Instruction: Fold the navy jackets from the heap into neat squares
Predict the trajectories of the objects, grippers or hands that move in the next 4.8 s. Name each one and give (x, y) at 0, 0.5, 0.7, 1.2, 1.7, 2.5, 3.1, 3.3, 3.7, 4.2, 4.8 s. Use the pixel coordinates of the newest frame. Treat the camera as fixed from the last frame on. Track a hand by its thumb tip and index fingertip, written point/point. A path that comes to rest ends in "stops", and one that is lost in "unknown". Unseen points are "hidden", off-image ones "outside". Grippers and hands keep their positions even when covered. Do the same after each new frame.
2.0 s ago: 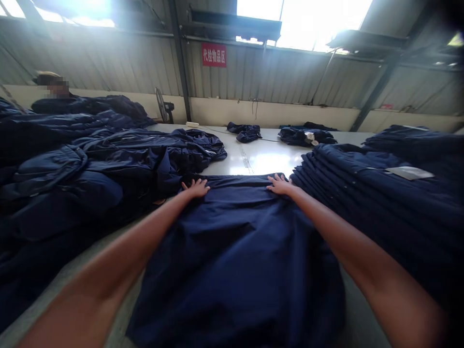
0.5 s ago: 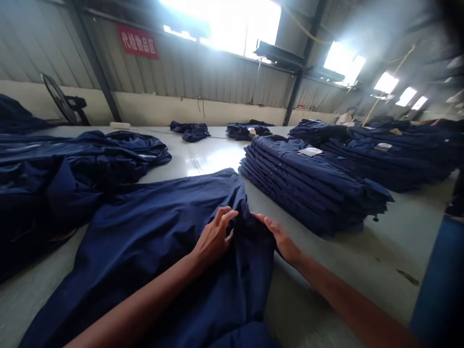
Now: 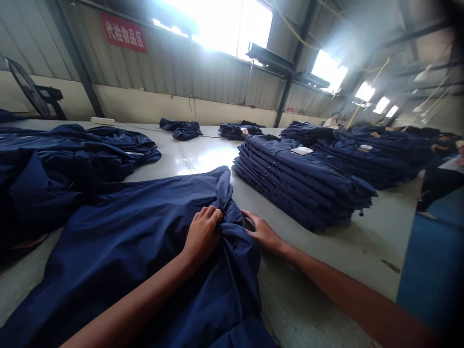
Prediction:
navy hooded jacket: (167, 256) (159, 256) (160, 257) (164, 258) (163, 261) (165, 263) (164, 266) (164, 266) (164, 266) (163, 266) (166, 263)
left hand: (214, 225)/(221, 224) (223, 217)/(221, 205) (223, 216)/(221, 204) (215, 227)/(230, 218) (224, 223)/(228, 204) (228, 228)/(235, 221) (218, 233)/(236, 215) (217, 235)/(238, 218) (217, 236)/(239, 207) (215, 229)/(226, 214) (231, 226)/(234, 216)
right hand: (237, 228)/(236, 207) (259, 202)/(260, 201) (270, 196)/(271, 194) (254, 210)/(244, 205) (252, 213)/(252, 210) (244, 217)/(245, 204) (253, 215)/(243, 213) (246, 217)/(244, 202) (250, 214)/(251, 211) (248, 218)/(246, 199) (272, 202)/(260, 191)

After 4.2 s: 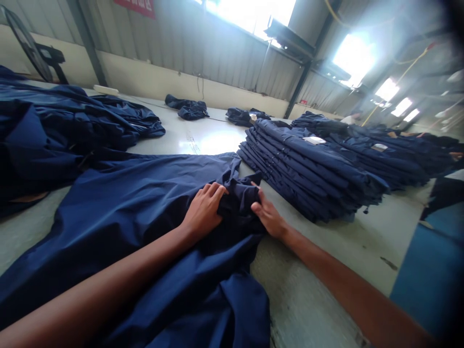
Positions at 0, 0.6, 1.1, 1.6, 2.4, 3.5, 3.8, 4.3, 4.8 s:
navy hooded jacket: (161, 237) (164, 235) (166, 236) (168, 239) (192, 253) (200, 241) (200, 243) (188, 249) (200, 244)
left hand: (216, 208)/(228, 195) (232, 207)/(236, 198) (240, 227)/(247, 210) (240, 241)/(248, 214) (203, 223)/(210, 212) (113, 253)/(106, 236) (99, 250)/(100, 246) (59, 246)/(61, 232) (97, 246)/(94, 234)
right hand: (251, 201)/(250, 183) (277, 188)/(265, 177) (248, 211)/(249, 195) (241, 204)/(237, 189) (250, 204)/(245, 195) (151, 234)/(134, 234) (140, 235)/(123, 223) (146, 228)/(123, 208) (151, 231)/(117, 229)

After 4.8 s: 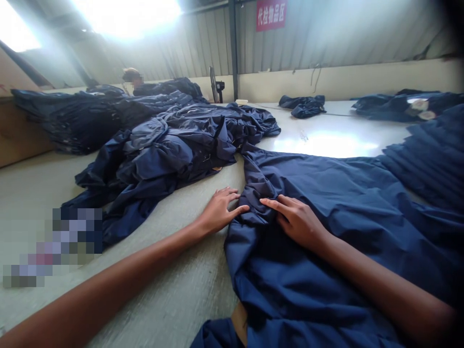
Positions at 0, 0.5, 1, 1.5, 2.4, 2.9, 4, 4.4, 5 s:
navy hooded jacket: (326, 249) (323, 248) (325, 249) (325, 250) (326, 251) (327, 251) (323, 254) (305, 262) (286, 242)
left hand: (247, 207)/(242, 198) (223, 186)/(220, 186) (242, 200)/(243, 198) (238, 196)/(236, 196) (250, 211)/(246, 191) (248, 226)/(263, 215) (205, 204)/(207, 200) (192, 221)/(211, 199) unknown
right hand: (278, 212)/(259, 201) (272, 212)/(258, 200) (287, 220)/(264, 204) (281, 216)/(262, 197) (281, 220)/(260, 204) (285, 220)/(263, 203) (277, 213)/(268, 188) (302, 190)/(297, 171) (434, 222)/(414, 211)

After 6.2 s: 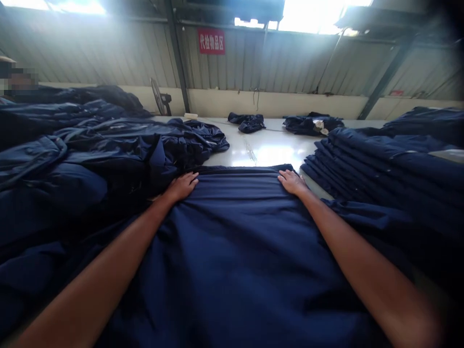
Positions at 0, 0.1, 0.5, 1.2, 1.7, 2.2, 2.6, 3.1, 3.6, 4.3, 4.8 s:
navy hooded jacket: (239, 256) (241, 260) (242, 265) (227, 261) (237, 244) (235, 245) (235, 247) (236, 247) (238, 249) (238, 250) (229, 245)
left hand: (197, 179)/(198, 173) (197, 179)/(198, 173) (198, 179)/(198, 173) (280, 214)/(289, 197) (340, 243)/(346, 226) (338, 242)/(366, 223) (338, 243)/(362, 223) (340, 245)/(365, 237) (337, 240)/(361, 230) (347, 253)/(365, 244) (348, 252)/(364, 241)
right hand: (278, 175)/(279, 171) (279, 175)/(279, 171) (280, 174)/(281, 170) (352, 205)/(349, 191) (406, 225)/(391, 201) (397, 226)/(394, 217) (396, 225)/(387, 214) (400, 223)/(396, 210) (400, 223)/(394, 215) (363, 235)/(383, 203) outside

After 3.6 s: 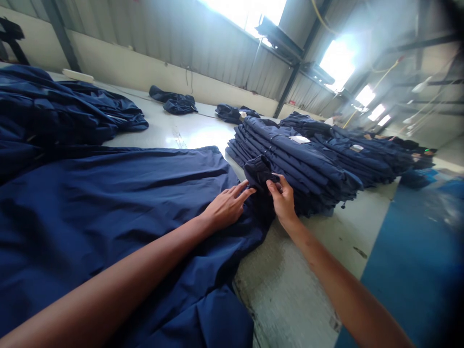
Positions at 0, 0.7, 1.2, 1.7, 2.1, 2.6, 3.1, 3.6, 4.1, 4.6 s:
navy hooded jacket: (149, 235) (148, 236) (137, 233) (146, 227) (147, 225) (146, 222) (158, 214) (149, 220) (123, 232) (132, 251)
left hand: (239, 202)/(253, 191) (245, 209)/(255, 200) (246, 209)/(255, 198) (242, 207)/(257, 199) (241, 207)/(258, 200) (241, 207)/(257, 200) (253, 222)/(259, 205) (256, 222)/(263, 212) (247, 153)/(259, 163) (34, 242)/(34, 226)
right hand: (268, 181)/(268, 177) (250, 193)/(263, 170) (325, 124)/(323, 122) (327, 126)/(323, 134) (302, 134)/(309, 132) (327, 99)/(324, 102) (331, 118)/(335, 112) (317, 112)/(318, 113) (306, 110)/(277, 121) (274, 195)/(260, 188)

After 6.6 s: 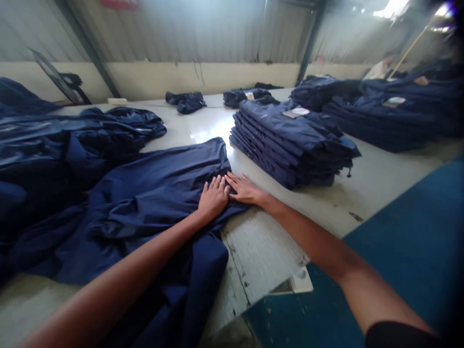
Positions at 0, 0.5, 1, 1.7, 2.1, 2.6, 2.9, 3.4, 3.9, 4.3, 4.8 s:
navy hooded jacket: (163, 213) (161, 220) (172, 229) (169, 227) (160, 227) (151, 230) (143, 235) (161, 232) (170, 224) (164, 230) (100, 272)
left hand: (227, 188)/(224, 179) (201, 202)/(198, 188) (153, 218)/(148, 203) (44, 260)/(55, 240) outside outside outside unknown
right hand: (223, 196)/(221, 178) (221, 196)/(223, 176) (224, 196)/(223, 180) (203, 184)/(202, 184) (64, 246)/(47, 242) (1, 281)/outside (7, 258)/outside (78, 215)/(76, 211) (74, 235)/(69, 240) (1, 265)/outside outside

